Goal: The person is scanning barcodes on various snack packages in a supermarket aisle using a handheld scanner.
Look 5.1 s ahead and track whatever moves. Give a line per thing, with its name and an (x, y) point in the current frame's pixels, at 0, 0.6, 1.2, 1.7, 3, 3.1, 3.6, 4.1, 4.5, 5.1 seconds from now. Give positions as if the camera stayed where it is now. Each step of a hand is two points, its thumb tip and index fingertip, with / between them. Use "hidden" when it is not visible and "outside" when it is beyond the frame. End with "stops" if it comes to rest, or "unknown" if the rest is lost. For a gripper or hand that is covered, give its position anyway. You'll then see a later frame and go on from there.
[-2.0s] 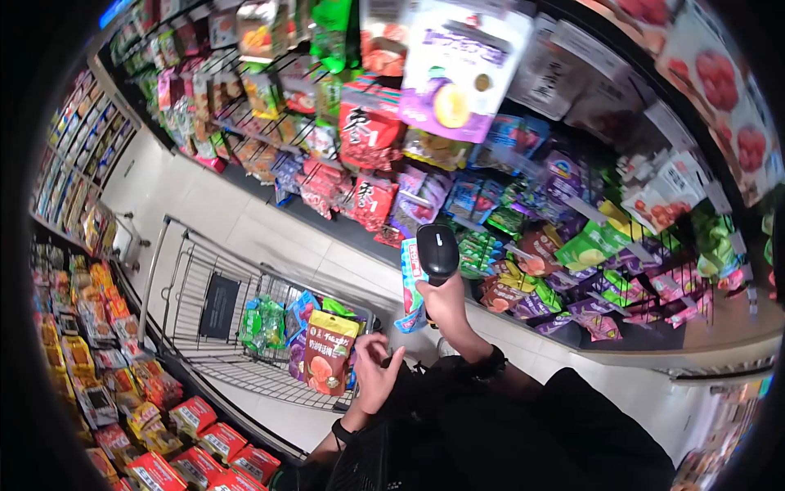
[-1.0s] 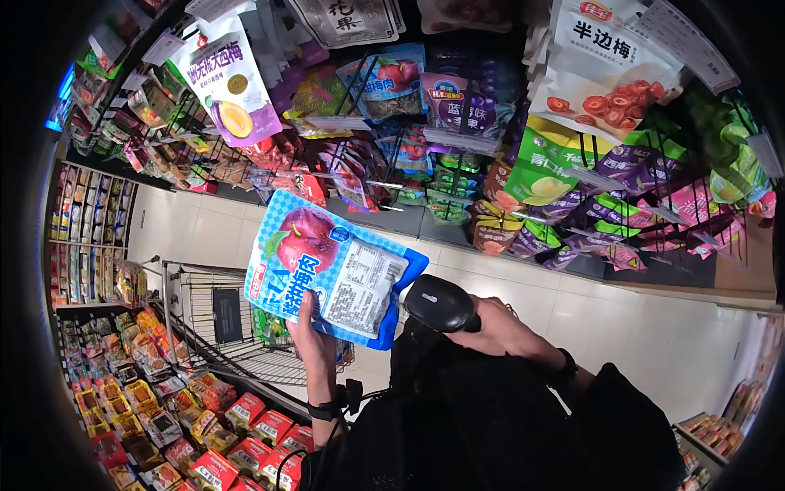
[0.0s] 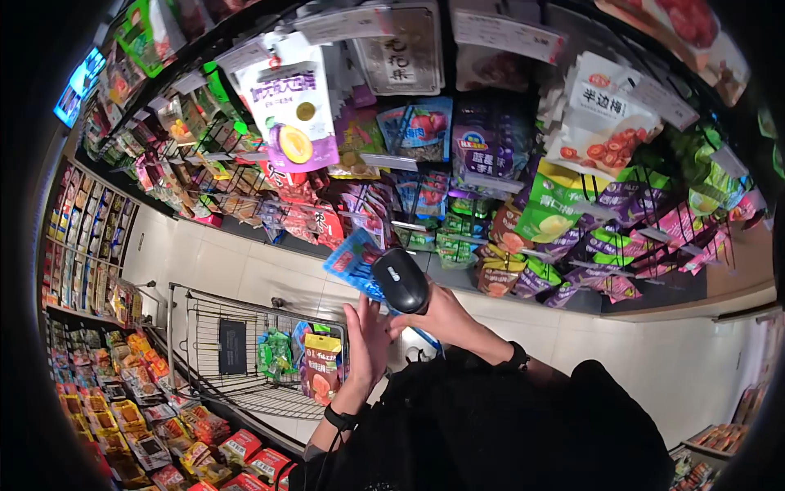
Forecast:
black handheld barcode scanner: (401, 281) (406, 294) (427, 276) (436, 269) (447, 253) (444, 251) (451, 249) (447, 285) (428, 301) (403, 322)
blue checkered plum pouch: (356, 264) (380, 316) (406, 292) (424, 254) (430, 246) (429, 246) (423, 220) (422, 202) stops
left hand: (346, 304)/(375, 282) (335, 292)/(347, 286) (371, 272)/(375, 276) (390, 237)/(394, 245) (395, 226)/(397, 234) (397, 226)/(397, 233) (400, 213)/(401, 223) (402, 201)/(390, 210) (344, 286)/(354, 286) (297, 350)/(291, 339)
right hand: (391, 325)/(401, 285) (387, 320)/(389, 290) (415, 284)/(419, 284) (426, 248)/(434, 249) (438, 239)/(441, 245) (435, 237)/(438, 242) (441, 237)/(445, 240) (438, 295)/(446, 298) (424, 314)/(431, 310) (400, 336)/(406, 332)

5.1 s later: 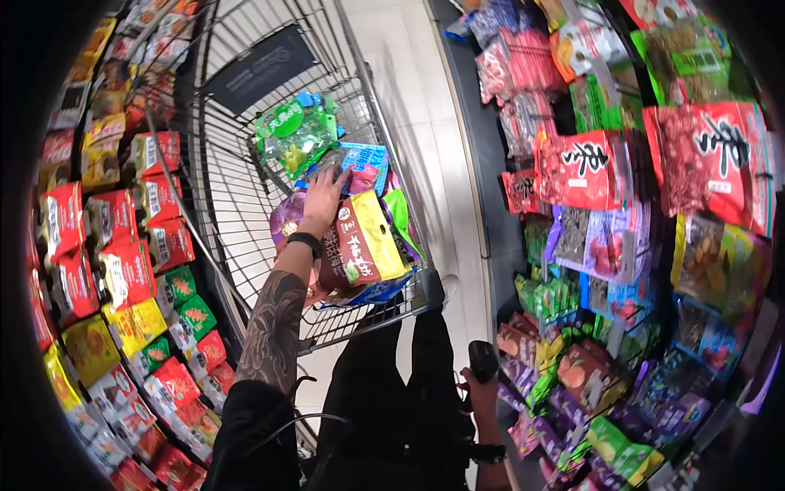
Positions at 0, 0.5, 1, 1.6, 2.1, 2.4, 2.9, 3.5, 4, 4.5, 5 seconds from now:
black handheld barcode scanner: (482, 362) (475, 364) (478, 366) (494, 375) (559, 332) (559, 343) (560, 357) (560, 369) (572, 364) (563, 359) (523, 370)
blue checkered plum pouch: (352, 169) (356, 161) (291, 163) (402, 213) (501, 300) (537, 354) (532, 344) (567, 325) (576, 322) (616, 301) (610, 301)
left hand: (332, 187)/(344, 166) (340, 174)/(357, 155) (263, 189)/(268, 174) (382, 263)/(389, 240) (504, 363)/(510, 338) (544, 382)/(564, 331) (559, 365)/(573, 313) (586, 346)/(607, 306) (596, 342)/(616, 302) (618, 315)/(638, 288) (587, 328)/(597, 299)
right hand: (464, 370)/(470, 368) (459, 374)/(463, 370) (457, 387)/(468, 369) (482, 404)/(493, 377) (538, 344)/(536, 323) (552, 360)/(543, 336) (554, 362)/(544, 348) (586, 356)/(576, 344) (597, 353)/(586, 340) (548, 362)/(549, 358) (509, 377)/(513, 376)

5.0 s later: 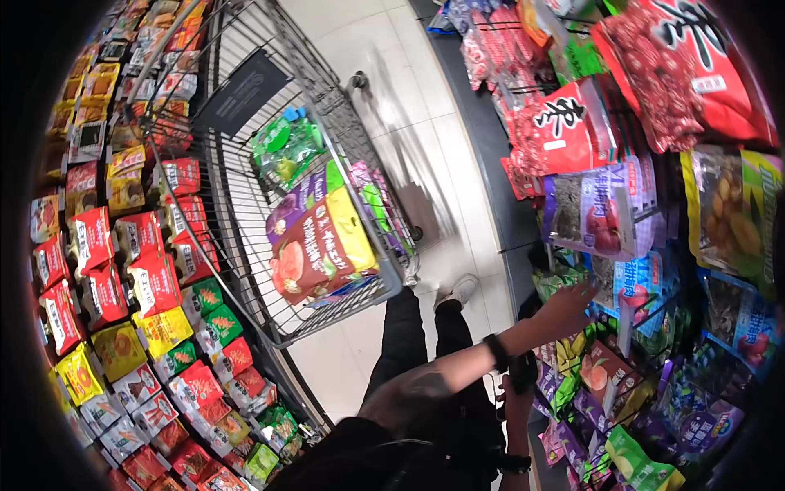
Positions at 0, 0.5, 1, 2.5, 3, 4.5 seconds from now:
black handheld barcode scanner: (521, 371) (473, 354) (414, 351) outside outside outside
brown and gold plum pouch: (321, 249) (313, 245) (321, 240) outside outside outside
left hand: (591, 319)/(600, 282) (302, 236)/(297, 222) (325, 291)/(313, 224) outside outside (349, 379)/(341, 370)
right hand: (504, 378)/(511, 377) (453, 364)/(461, 364) (394, 364)/(407, 363) outside outside outside

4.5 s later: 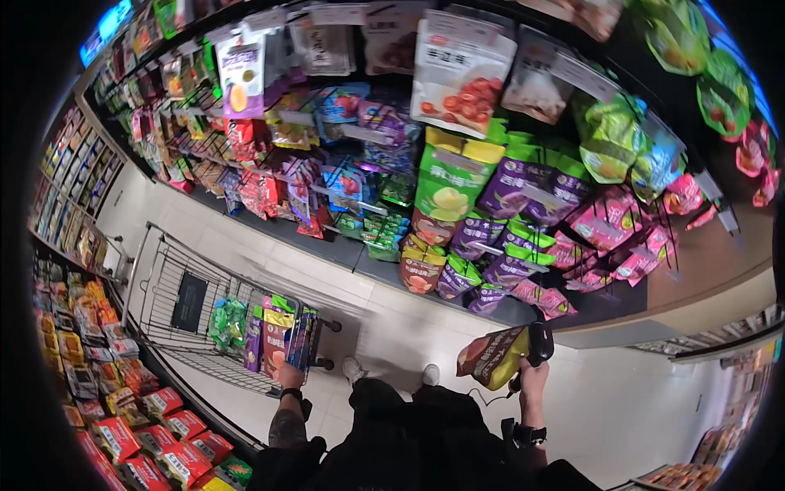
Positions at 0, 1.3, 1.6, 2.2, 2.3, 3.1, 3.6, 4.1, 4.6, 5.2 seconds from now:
black handheld barcode scanner: (538, 345) (505, 220) (444, 180) (412, 328) (401, 322) (415, 271) (436, 277) (460, 288) (454, 277) (458, 262)
brown and gold plum pouch: (494, 356) (446, 260) (373, 235) (325, 250) (332, 251) (385, 292) (394, 290) (420, 309) (427, 272) (432, 254)
left hand: (299, 371)/(289, 368) (459, 297)/(429, 254) (380, 266)/(359, 244) (323, 273)/(316, 261) (334, 273)/(326, 261) (357, 296)/(358, 278) (374, 295)/(351, 274) (401, 307)/(383, 302) (408, 270)/(404, 273) (415, 255)/(410, 254)
right hand: (520, 359)/(523, 354) (484, 254)/(483, 227) (416, 216)/(418, 196) (413, 354)/(417, 346) (407, 352)/(412, 343) (404, 288)/(401, 280) (416, 281)/(415, 280) (444, 286)/(445, 281) (449, 262)/(449, 260) (454, 249)/(454, 248)

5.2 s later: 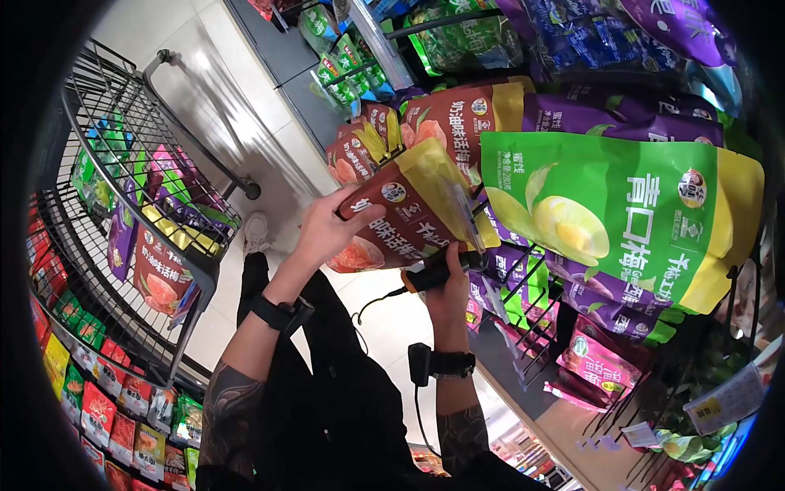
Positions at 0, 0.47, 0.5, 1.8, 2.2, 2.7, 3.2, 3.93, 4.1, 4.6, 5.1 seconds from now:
black handheld barcode scanner: (438, 271) (444, 272) (444, 272) (362, 332) (281, 329) (274, 344) (284, 351) (217, 436) (235, 447) (438, 346) (448, 279)
brown and gold plum pouch: (407, 211) (411, 208) (411, 207) (432, 155) stops
brown and gold plum pouch: (164, 266) (164, 266) (164, 266) (164, 266) (171, 257) (171, 261) (73, 296) (80, 339) (93, 336) (366, 268) (409, 213)
left hand: (380, 213)/(372, 191) (383, 204)/(379, 190) (384, 203)/(380, 189) (286, 238)/(269, 177) (152, 262)/(134, 234) (146, 249)/(147, 241) unknown
right hand: (451, 246)/(451, 235) (455, 248)/(455, 234) (456, 248)/(456, 233) (342, 335)/(345, 331) (256, 347)/(266, 334) (250, 357)/(256, 353) (260, 373)/(267, 359) (235, 473)/(222, 441) (253, 477)/(232, 442) (414, 349)/(419, 323) (455, 254)/(456, 250)

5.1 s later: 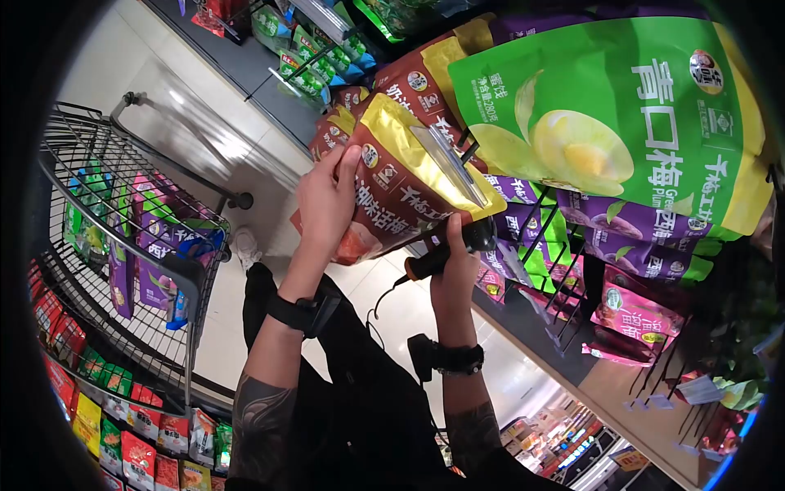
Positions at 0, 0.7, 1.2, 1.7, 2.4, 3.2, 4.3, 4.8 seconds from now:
black handheld barcode scanner: (454, 247) (457, 234) (437, 252) (350, 324) (291, 333) (278, 340) (374, 444) (417, 408)
brown and gold plum pouch: (399, 185) (396, 166) (422, 130) (407, 139) stops
blue and pink hawthorn snack bag: (188, 276) (188, 276) (188, 276) (179, 294) (109, 270) (97, 185) stops
purple and green prune pouch: (121, 270) (121, 270) (121, 270) (121, 270) (121, 270) (115, 250) (163, 396) (298, 385)
left hand: (359, 148)/(352, 161) (364, 127)/(359, 143) (379, 104)/(359, 88) (158, 291)/(142, 267) (85, 294)/(78, 269) (139, 249)/(117, 225) (128, 427)/(120, 397) (281, 417)/(265, 395)
right hand: (457, 217)/(457, 213) (465, 203)/(463, 192) (422, 247)/(421, 241) (325, 332)/(324, 330) (267, 347)/(271, 344) (255, 352)/(263, 346) (363, 474)/(357, 450) (403, 431)/(408, 409)

